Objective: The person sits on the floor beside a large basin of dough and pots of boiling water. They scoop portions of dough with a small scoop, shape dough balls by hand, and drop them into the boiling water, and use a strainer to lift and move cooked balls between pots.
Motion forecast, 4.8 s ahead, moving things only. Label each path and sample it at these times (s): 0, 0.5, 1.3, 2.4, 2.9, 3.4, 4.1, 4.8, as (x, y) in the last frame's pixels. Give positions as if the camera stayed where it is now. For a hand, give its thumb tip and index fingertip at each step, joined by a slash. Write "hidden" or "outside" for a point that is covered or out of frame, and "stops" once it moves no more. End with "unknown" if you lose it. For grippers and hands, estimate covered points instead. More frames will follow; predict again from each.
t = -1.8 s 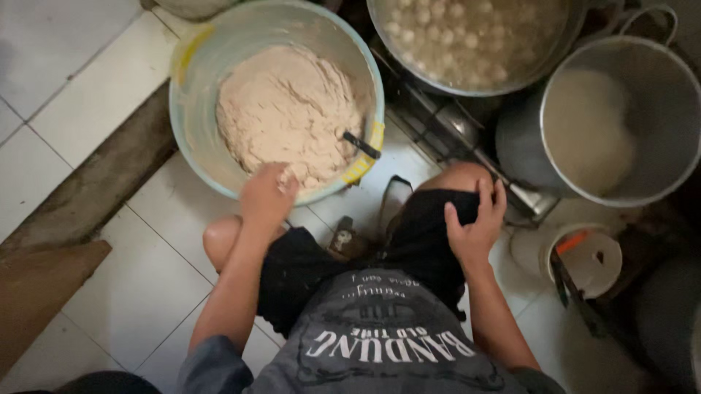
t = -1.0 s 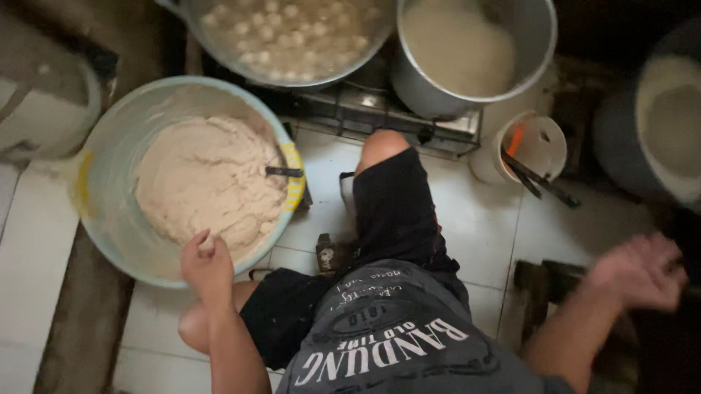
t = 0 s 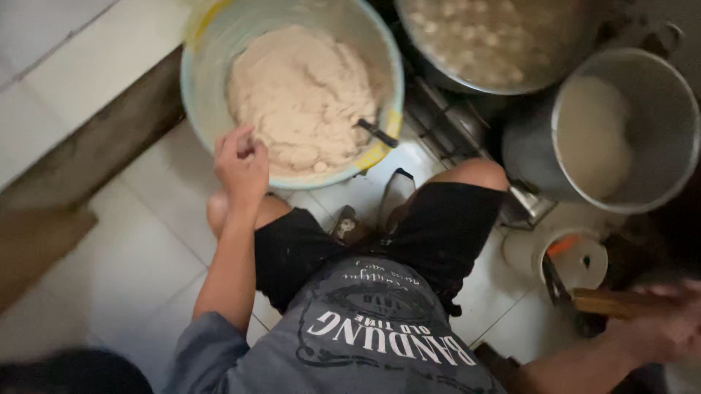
wire strainer with wooden handle: (674, 306) (608, 35) (556, 53) (501, 79) (493, 82) (481, 86) (484, 90) (681, 224)
left hand: (258, 143)/(254, 128) (234, 162)/(228, 151) (244, 165)/(238, 154) (234, 165)/(229, 152) (231, 164)/(226, 152) (233, 155)/(229, 142) (234, 147)/(230, 136) (229, 154)/(221, 136)
right hand: (669, 302)/outside (551, 108)/(587, 75) (520, 122)/(537, 102) (472, 122)/(480, 116) (458, 119)/(462, 121) (451, 128)/(454, 127) (446, 166)/(457, 144) (564, 266)/(592, 252)

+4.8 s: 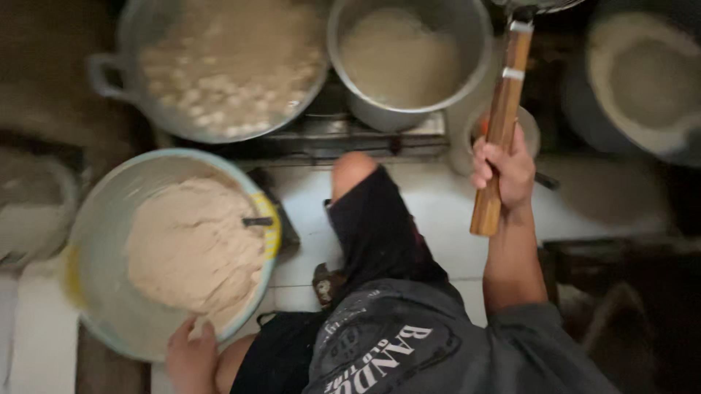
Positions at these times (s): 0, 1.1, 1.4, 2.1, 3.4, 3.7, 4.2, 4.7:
wire strainer with wooden handle: (518, 42) (630, 65) outside (300, 47) (293, 79) (294, 73) (297, 75) (312, 77)
left hand: (208, 321)/(192, 314) (238, 248)/(241, 235) (309, 198)/(293, 175) (278, 217)/(268, 201) (282, 220)/(273, 204) (281, 219)/(273, 204) (274, 214)/(268, 202) (281, 207)/(274, 194)
right hand: (488, 150)/(496, 119) (588, 114)/(636, 75) (405, 88)/(409, 45) (324, 103)/(323, 83) (308, 110)/(311, 107) (307, 112)/(309, 107) (320, 113)/(320, 107) (348, 131)/(342, 113)

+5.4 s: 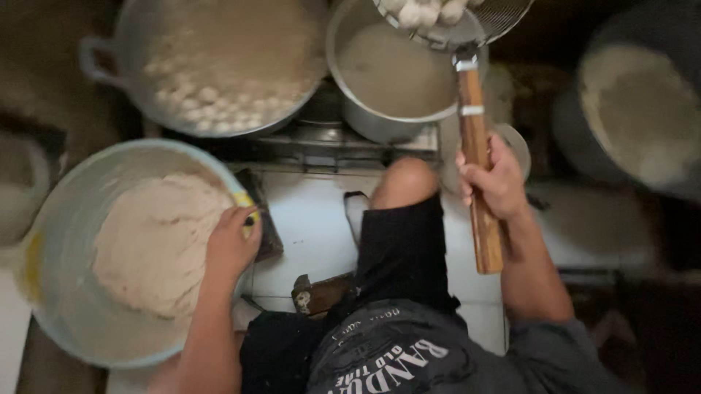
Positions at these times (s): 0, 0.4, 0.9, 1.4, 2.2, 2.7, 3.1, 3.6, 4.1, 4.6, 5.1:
wire strainer with wooden handle: (468, 74) (617, 110) (620, 139) (578, 123) (303, 46) (292, 65) (285, 76) (273, 80) (284, 77) (340, 71) (544, 69)
left hand: (257, 223)/(254, 208) (256, 229)/(252, 214) (253, 226)/(249, 210) (251, 220)/(246, 205) (239, 220)/(231, 205) (245, 221)/(239, 207) (248, 223)/(240, 208) (250, 226)/(243, 211) (244, 220)/(237, 207) (252, 216)/(247, 202) (260, 222)/(256, 206)
right hand: (465, 170)/(467, 144) (576, 152)/(581, 148) (644, 141)/(638, 150) (569, 108)/(574, 90) (327, 100)/(330, 73) (309, 111)/(309, 98) (302, 113)/(303, 104) (294, 113)/(294, 112) (317, 124)/(315, 115) (376, 146)/(373, 127) (524, 151)/(528, 133)

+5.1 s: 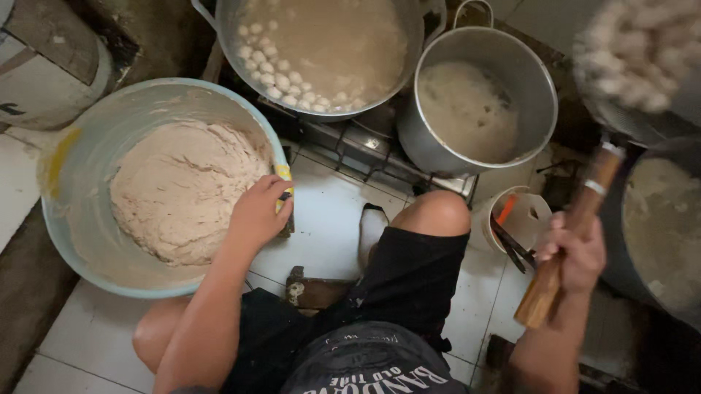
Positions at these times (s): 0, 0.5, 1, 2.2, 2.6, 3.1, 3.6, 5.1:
wire strainer with wooden handle: (606, 164) (651, 228) (635, 211) (385, 70) (359, 83) (350, 82) (345, 85) (543, 127)
right hand: (559, 231)/(568, 216) (669, 229)/(678, 229) (641, 199)/(633, 204) (389, 118)/(397, 98) (370, 119)/(373, 112) (359, 118)/(361, 110) (351, 121)/(354, 123) (517, 203)/(523, 190)

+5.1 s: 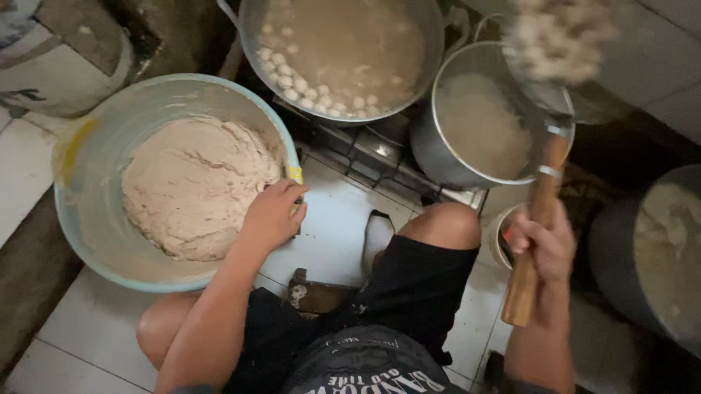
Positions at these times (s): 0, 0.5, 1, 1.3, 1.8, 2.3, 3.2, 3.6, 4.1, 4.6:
wire strainer with wooden handle: (556, 144) (655, 258) (663, 276) (644, 202) (432, 62) (389, 87) (369, 86) (366, 85) (365, 82) (393, 78)
right hand: (525, 219)/(531, 207) (655, 254)/(646, 255) outside/(681, 269) (615, 209)/(626, 197) (429, 113)/(437, 93) (389, 129)/(394, 118) (372, 132)/(374, 124) (368, 127)/(370, 123) (377, 126)/(375, 119) (406, 142)/(405, 123)

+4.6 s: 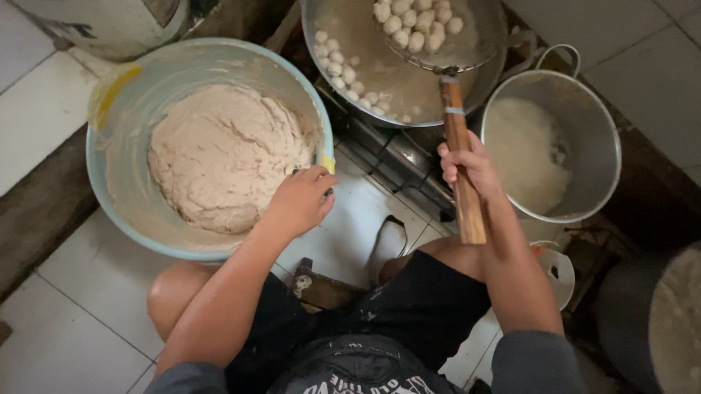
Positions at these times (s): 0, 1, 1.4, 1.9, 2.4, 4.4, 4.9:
wire strainer with wooden handle: (450, 91) outside (699, 364) outside outside hidden hidden
black plastic ladle: (522, 301) (522, 301) (522, 301) (522, 301) (522, 301) hidden (491, 93)
left hand: (330, 199)/(335, 183) (329, 212)/(335, 193) (313, 211)/(320, 195) (290, 209)/(305, 201) (295, 211)/(310, 204) (311, 194)/(318, 174) (316, 197)/(323, 178)
right hand: (448, 158)/(450, 138) (667, 325)/(668, 323) (636, 360)/(674, 375) (698, 350)/outside outside unknown

